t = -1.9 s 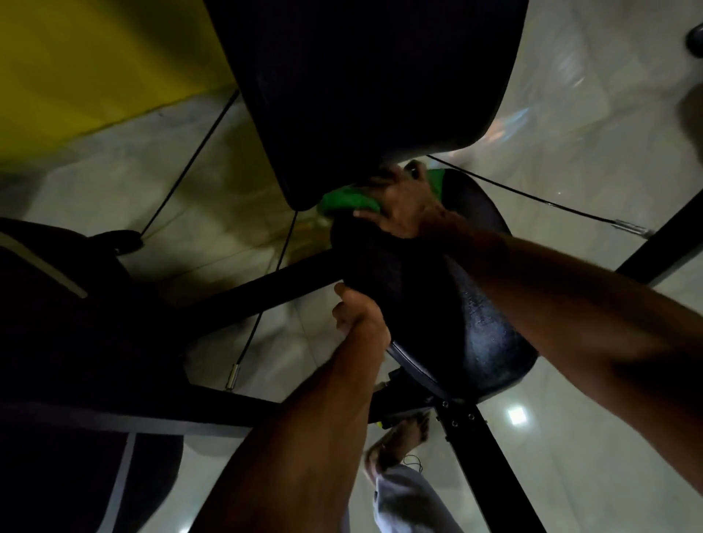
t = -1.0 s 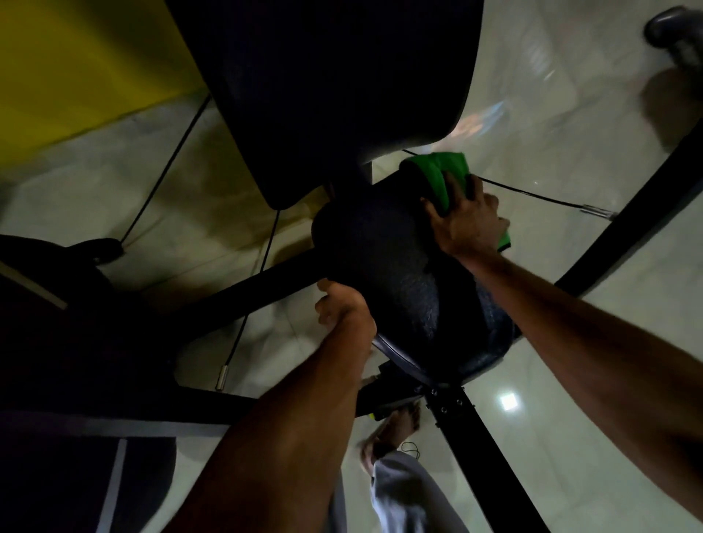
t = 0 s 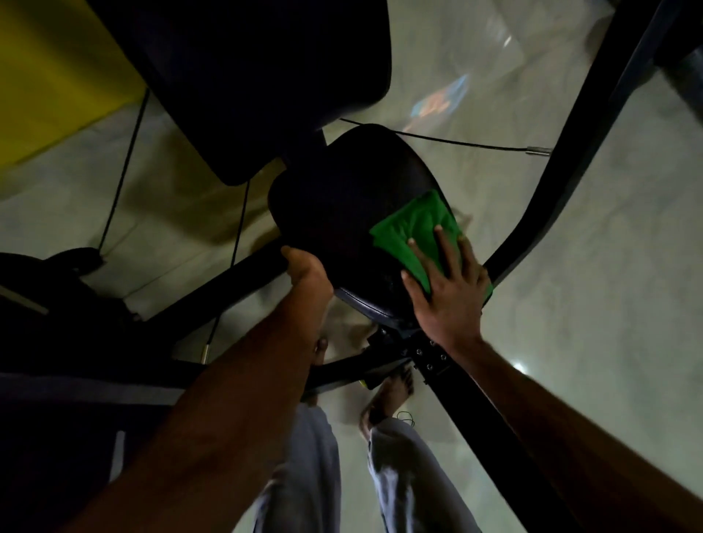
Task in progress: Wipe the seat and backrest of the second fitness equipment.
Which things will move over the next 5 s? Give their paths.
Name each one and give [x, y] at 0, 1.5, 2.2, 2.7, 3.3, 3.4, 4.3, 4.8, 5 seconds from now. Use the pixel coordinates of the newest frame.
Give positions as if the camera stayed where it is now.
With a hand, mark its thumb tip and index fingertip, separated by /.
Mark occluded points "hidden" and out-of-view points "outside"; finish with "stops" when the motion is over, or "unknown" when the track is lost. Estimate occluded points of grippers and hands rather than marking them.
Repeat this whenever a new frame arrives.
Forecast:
green cleaning cloth: [423, 240] [333, 143] [389, 207] [443, 262] [312, 250] [315, 250] [346, 281] [283, 151] [261, 119]
left hand: [290, 248]/[303, 257] [292, 252]/[313, 260] [297, 254]/[312, 264] [302, 257]/[332, 265] [274, 270]/[314, 271] [273, 267]/[313, 271] [281, 211]/[318, 231] [282, 127]/[258, 99] [257, 79]/[220, 44]
right hand: [405, 273]/[415, 241] [302, 157]/[317, 137] [378, 241]/[389, 202] [397, 292]/[442, 271] [325, 298]/[287, 260] [326, 299]/[290, 260] [348, 271]/[340, 258] [287, 169]/[337, 99] [251, 142]/[330, 90]

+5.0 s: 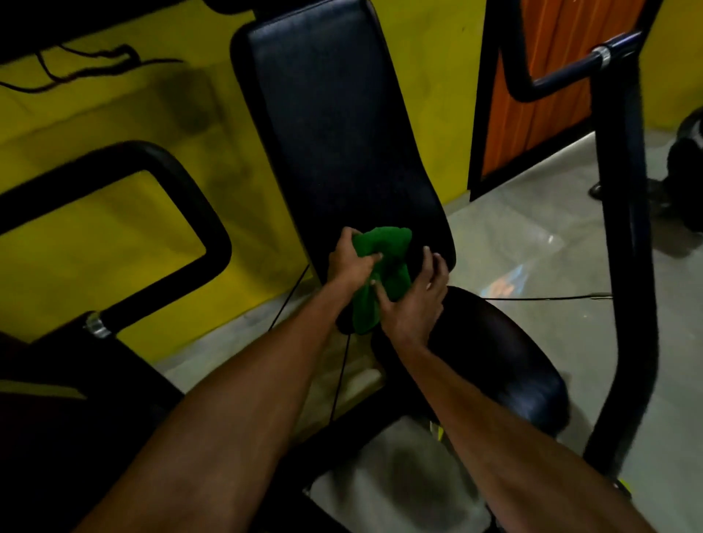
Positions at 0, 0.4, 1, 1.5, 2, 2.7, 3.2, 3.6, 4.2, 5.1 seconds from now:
green cleaning cloth: [381, 273] [365, 262] [381, 263] [440, 263] [409, 273] [420, 209] [358, 210] [369, 200] [414, 174] [414, 171]
left hand: [380, 253]/[362, 240] [346, 242]/[337, 240] [296, 232]/[318, 229] [295, 237]/[304, 244] [296, 238]/[304, 246] [293, 237]/[305, 245] [293, 237]/[303, 243] [293, 237]/[306, 240] [292, 238]/[303, 242] [294, 240]/[301, 248]
right hand: [375, 285]/[421, 253] [339, 284]/[366, 256] [355, 266]/[379, 263] [422, 250]/[440, 272] [387, 270]/[407, 276] [403, 234]/[416, 207] [362, 240]/[363, 213] [345, 216]/[381, 185] [401, 181]/[421, 156] [404, 180]/[424, 153]

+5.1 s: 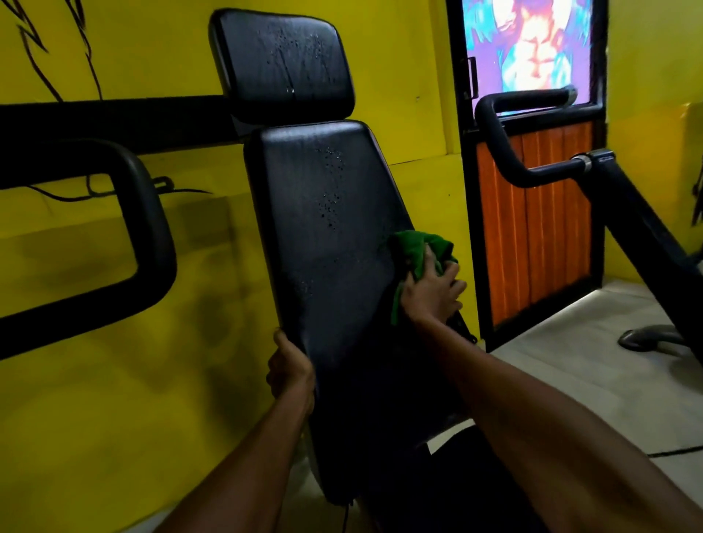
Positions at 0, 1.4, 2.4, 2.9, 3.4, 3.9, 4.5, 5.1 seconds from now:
green cleaning cloth: [421, 264] [410, 220] [354, 206] [305, 184] [273, 182] [267, 168] [311, 132] [386, 164]
left hand: [275, 334]/[285, 356] [267, 294]/[272, 316] [255, 248]/[259, 264] [259, 230]/[255, 241] [258, 231]/[256, 234] [257, 230]/[257, 234] [257, 223]/[261, 236] [255, 222]/[263, 240]
right hand: [410, 273]/[429, 246] [399, 225]/[418, 209] [356, 237]/[359, 193] [315, 211]/[310, 178] [261, 217]/[253, 187] [256, 200]/[246, 172] [303, 157]/[304, 123] [376, 172]/[400, 161]

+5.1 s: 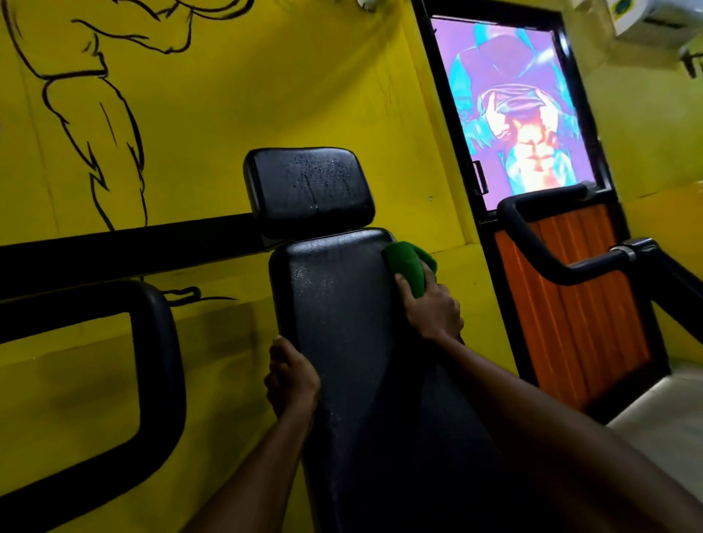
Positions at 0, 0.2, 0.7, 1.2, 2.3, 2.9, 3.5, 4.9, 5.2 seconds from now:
green cleaning cloth: [410, 267] [433, 308] [509, 417] outside [332, 499] [298, 373] [274, 260] [413, 307] [350, 414]
left hand: [276, 339]/[284, 356] [276, 341]/[277, 358] [305, 471]/[303, 480] [305, 483]/[303, 487] outside/[330, 522] [272, 413]/[316, 420] [293, 350]/[311, 358] [280, 390]/[286, 407] [303, 445]/[326, 444]
right hand: [400, 276]/[424, 263] [426, 315]/[448, 301] [500, 427]/[523, 414] [497, 526]/[536, 530] outside/[320, 522] [290, 425]/[270, 387] [262, 281]/[260, 256] [404, 333]/[416, 304] [341, 465]/[345, 425]

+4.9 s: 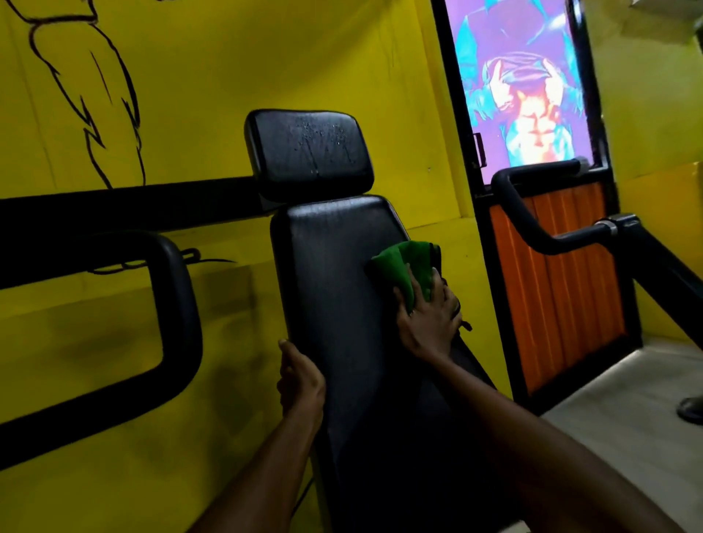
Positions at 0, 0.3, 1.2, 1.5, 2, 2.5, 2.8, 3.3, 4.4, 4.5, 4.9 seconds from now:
green cleaning cloth: [406, 271] [345, 365] [490, 398] [359, 419] [346, 367] [326, 324] [368, 311] [342, 407] [325, 143] [329, 134] [295, 138]
left hand: [281, 343]/[285, 359] [301, 392]/[321, 393] [297, 452]/[306, 471] [303, 443]/[316, 455] [296, 402]/[300, 407] [294, 398]/[293, 406] [292, 397]/[302, 411] [286, 423]/[316, 420] [330, 132]/[309, 134] [335, 117]/[319, 119] [258, 99]/[255, 112]
right hand: [397, 296]/[410, 269] [335, 407]/[339, 374] [473, 412]/[496, 389] [349, 468]/[348, 420] [342, 417]/[330, 376] [310, 364]/[311, 329] [360, 339]/[368, 312] [336, 461]/[342, 408] [317, 141]/[358, 146] [297, 154]/[347, 138] [282, 155]/[313, 130]

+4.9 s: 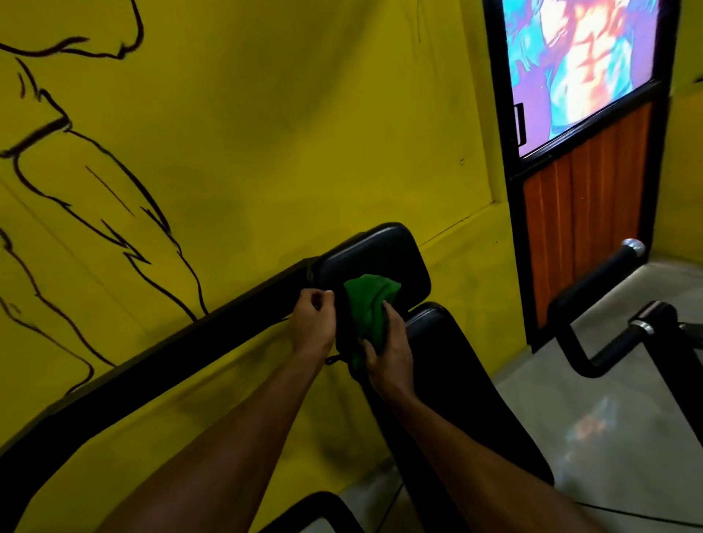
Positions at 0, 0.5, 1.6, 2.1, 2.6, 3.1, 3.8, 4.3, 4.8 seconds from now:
green cleaning cloth: [369, 315] [333, 258] [329, 249] [340, 253] [338, 248] [424, 272] [410, 300] [313, 274] [315, 270]
left hand: [328, 291]/[326, 298] [298, 263]/[323, 259] [313, 260]/[326, 262] [313, 269]/[324, 265] [311, 264]/[323, 260] [311, 267]/[325, 267] [313, 268]/[334, 271] [302, 291]/[321, 283] [316, 292]/[325, 283]
right hand: [363, 342]/[384, 303] [317, 275]/[336, 245] [312, 251]/[334, 248] [331, 272]/[338, 240] [330, 262]/[339, 236] [398, 267]/[433, 271] [378, 301]/[416, 303] [302, 299]/[307, 263] [310, 295]/[313, 256]

